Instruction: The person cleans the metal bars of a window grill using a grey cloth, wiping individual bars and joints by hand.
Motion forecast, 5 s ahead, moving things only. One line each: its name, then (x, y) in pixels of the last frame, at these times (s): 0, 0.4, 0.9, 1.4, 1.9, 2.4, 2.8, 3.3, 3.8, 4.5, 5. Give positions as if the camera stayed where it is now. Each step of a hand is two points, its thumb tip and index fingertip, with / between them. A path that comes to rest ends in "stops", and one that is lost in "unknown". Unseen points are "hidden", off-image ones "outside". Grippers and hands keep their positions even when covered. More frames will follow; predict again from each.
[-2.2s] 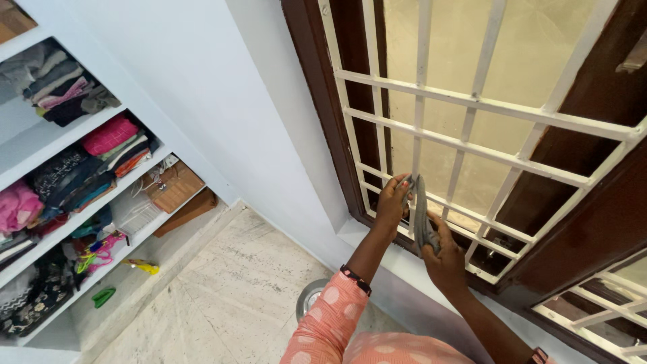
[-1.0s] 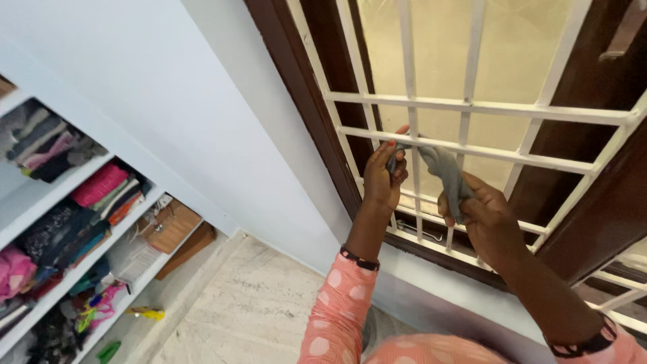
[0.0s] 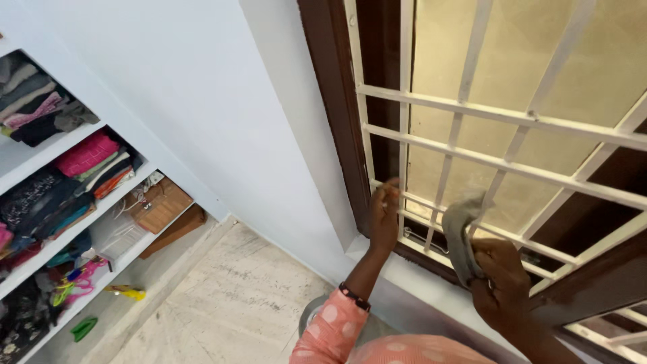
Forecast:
grey cloth: (458, 231) (417, 190) (411, 182) (409, 205) (413, 210) (409, 229) (427, 170) (423, 205) (409, 209) (500, 229) (495, 223)
left hand: (395, 195)/(397, 182) (392, 171)/(407, 168) (397, 184)/(402, 174) (400, 194)/(398, 188) (402, 212)/(389, 207) (394, 205)/(393, 194) (389, 170)/(399, 169) (395, 207)/(401, 201) (389, 209)/(390, 200) (441, 197)/(440, 180) (431, 192)/(444, 180)
right hand: (482, 273)/(472, 256) (414, 208)/(411, 187) (411, 196)/(421, 167) (421, 238)/(414, 208) (427, 243)/(427, 219) (421, 278)/(410, 258) (460, 191)/(440, 187) (429, 257)/(421, 260) (417, 264)/(411, 267) (510, 270)/(503, 240) (475, 237)/(468, 204)

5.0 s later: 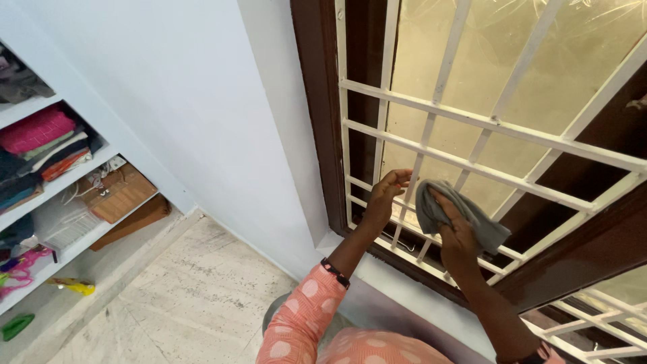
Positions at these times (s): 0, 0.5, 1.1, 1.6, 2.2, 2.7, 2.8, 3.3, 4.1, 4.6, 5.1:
grey cloth: (457, 210) (410, 178) (414, 179) (413, 182) (413, 213) (405, 213) (404, 213) (400, 223) (399, 208) (413, 227) (419, 184)
left hand: (400, 182)/(412, 170) (397, 170)/(416, 160) (411, 168)/(417, 163) (396, 179)/(393, 173) (399, 200)/(391, 190) (396, 222)/(388, 215) (396, 233)/(389, 226) (396, 255)/(391, 246) (393, 226)/(388, 216) (401, 193)/(403, 186) (397, 158)/(403, 155)
right hand: (439, 223)/(434, 193) (414, 193)/(406, 167) (421, 199)/(423, 161) (418, 207)/(419, 185) (424, 255)/(423, 246) (416, 245)/(414, 240) (415, 232)/(412, 226) (415, 208)/(410, 200) (421, 241)/(414, 242) (429, 289)/(424, 290) (439, 216)/(431, 215)

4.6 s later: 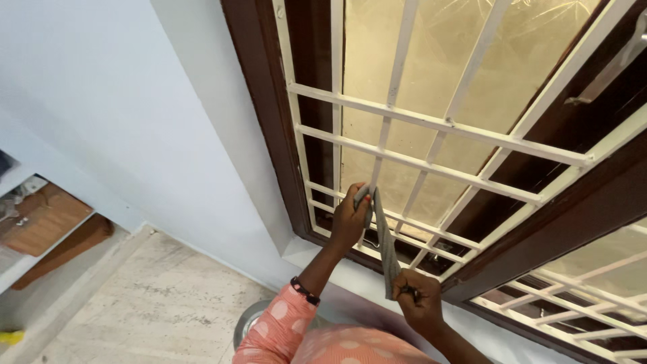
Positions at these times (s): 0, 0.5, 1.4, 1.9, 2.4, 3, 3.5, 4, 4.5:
grey cloth: (382, 231) (387, 187) (372, 193) (413, 272) (414, 226) (414, 215) (410, 226) (435, 196) (428, 212)
left hand: (367, 196)/(368, 188) (362, 161)/(367, 158) (346, 210)/(346, 200) (422, 251)/(421, 225) (393, 236)/(405, 230) (406, 211)/(403, 207) (404, 242)/(393, 240) (406, 176)/(409, 183) (418, 219)/(418, 216)
right hand: (404, 292)/(399, 294) (409, 220)/(402, 220) (408, 228)/(398, 235) (448, 324)/(445, 323) (418, 231)/(446, 186) (410, 247)/(436, 207) (416, 246)/(408, 244) (448, 244)/(439, 249) (433, 261)/(422, 263)

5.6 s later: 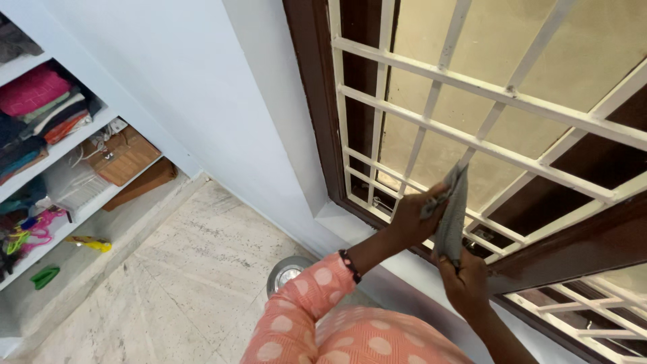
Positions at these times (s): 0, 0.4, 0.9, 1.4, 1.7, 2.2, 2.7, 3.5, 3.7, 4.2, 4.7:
grey cloth: (453, 206) (460, 189) (454, 201) (447, 207) (450, 210) (429, 227) (493, 215) (467, 183) (456, 199) (539, 272) (515, 210)
left hand: (448, 203)/(450, 188) (431, 209)/(434, 210) (447, 176)/(450, 181) (426, 234)/(425, 242) (448, 162)/(452, 170) (420, 276)/(422, 272) (509, 193)/(499, 175) (453, 180)/(454, 166) (440, 203)/(442, 191) (452, 235)/(425, 203) (506, 175)/(523, 176)
right hand: (443, 258)/(436, 257) (463, 220)/(451, 226) (435, 259)/(443, 270) (447, 231)/(450, 244) (432, 271)/(427, 272) (435, 229)/(442, 237) (486, 253)/(476, 255) (456, 208)/(465, 208) (453, 222)/(458, 208) (554, 306)/(559, 290) (510, 201)/(530, 175)

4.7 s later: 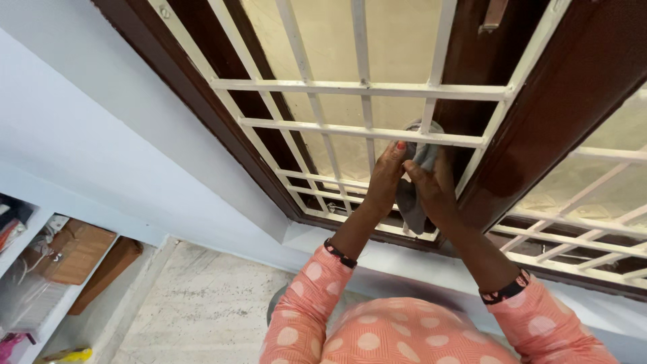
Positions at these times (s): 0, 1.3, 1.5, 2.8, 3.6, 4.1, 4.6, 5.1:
grey cloth: (419, 170) (412, 190) (413, 205) (457, 228) (380, 285) (430, 215) (409, 194) (409, 201)
left hand: (400, 143)/(416, 138) (400, 170)/(405, 177) (408, 204)/(409, 201) (385, 214)/(387, 207) (400, 195)/(413, 187) (408, 178)/(417, 179) (406, 182)/(402, 177) (392, 206)/(389, 201)
right hand: (408, 164)/(418, 136) (413, 209)/(404, 201) (418, 224)/(415, 220) (477, 247)/(470, 236) (398, 301)/(399, 289) (456, 229)/(445, 228) (410, 205)/(409, 194) (407, 211)/(418, 194)

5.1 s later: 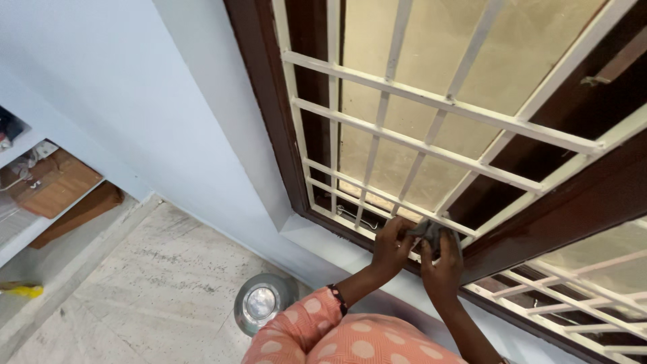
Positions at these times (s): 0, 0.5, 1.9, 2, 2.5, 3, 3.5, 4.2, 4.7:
grey cloth: (432, 235) (422, 239) (425, 239) (431, 244) (431, 253) (414, 258) (421, 248) (437, 267) (402, 335)
left hand: (414, 235)/(412, 229) (408, 238)/(408, 219) (414, 242)/(413, 230) (410, 249)/(409, 231) (400, 258)/(415, 255) (379, 304)/(392, 308) (410, 294)/(411, 286) (425, 270)/(429, 264) (393, 321)/(402, 306)
right hand: (426, 243)/(441, 230) (432, 249)/(437, 232) (444, 296)/(442, 276) (453, 314)/(451, 295) (457, 301)/(461, 289) (421, 252)/(429, 232) (434, 258)/(432, 260) (449, 301)/(441, 287) (396, 323)/(378, 296)

